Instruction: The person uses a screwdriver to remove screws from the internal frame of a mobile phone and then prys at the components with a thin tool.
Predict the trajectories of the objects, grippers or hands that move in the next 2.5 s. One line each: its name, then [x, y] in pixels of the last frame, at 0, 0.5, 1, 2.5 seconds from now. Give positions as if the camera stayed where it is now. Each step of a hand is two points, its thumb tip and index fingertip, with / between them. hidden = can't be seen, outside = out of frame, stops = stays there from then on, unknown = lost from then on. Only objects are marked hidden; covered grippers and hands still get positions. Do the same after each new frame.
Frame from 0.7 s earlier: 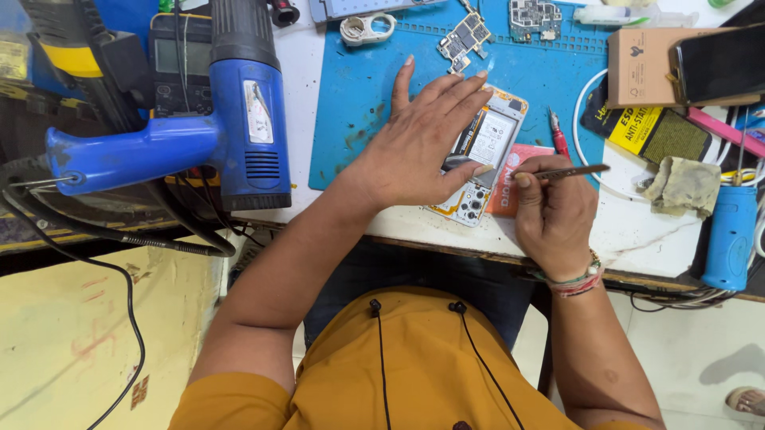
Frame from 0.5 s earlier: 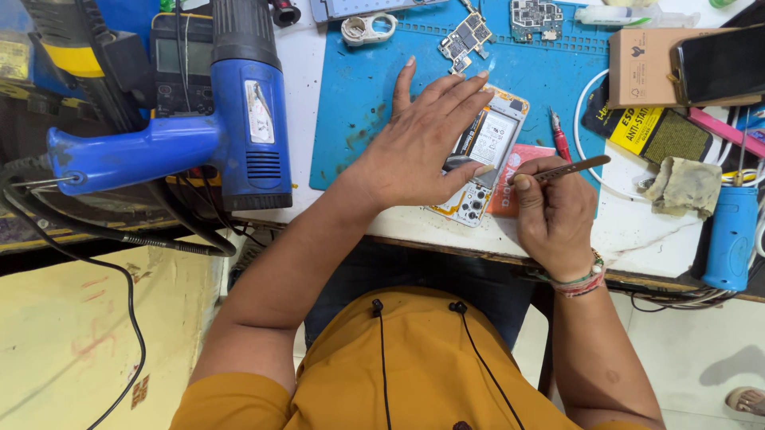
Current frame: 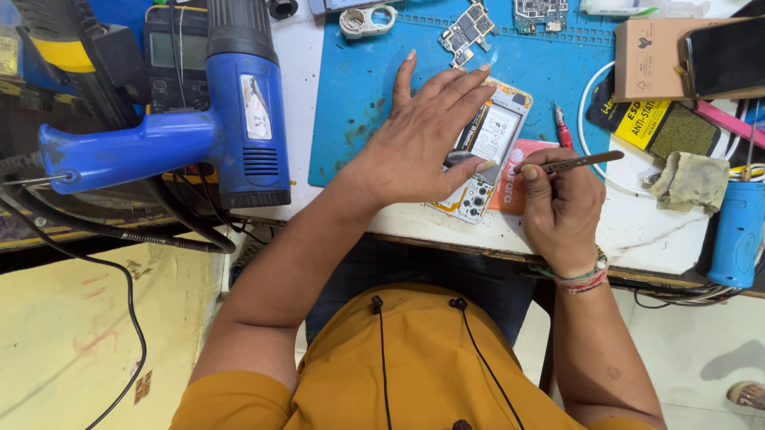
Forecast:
right hand: [531, 159]/[532, 162] [530, 156]/[534, 159] [528, 161]/[529, 167] [518, 174]/[519, 180]

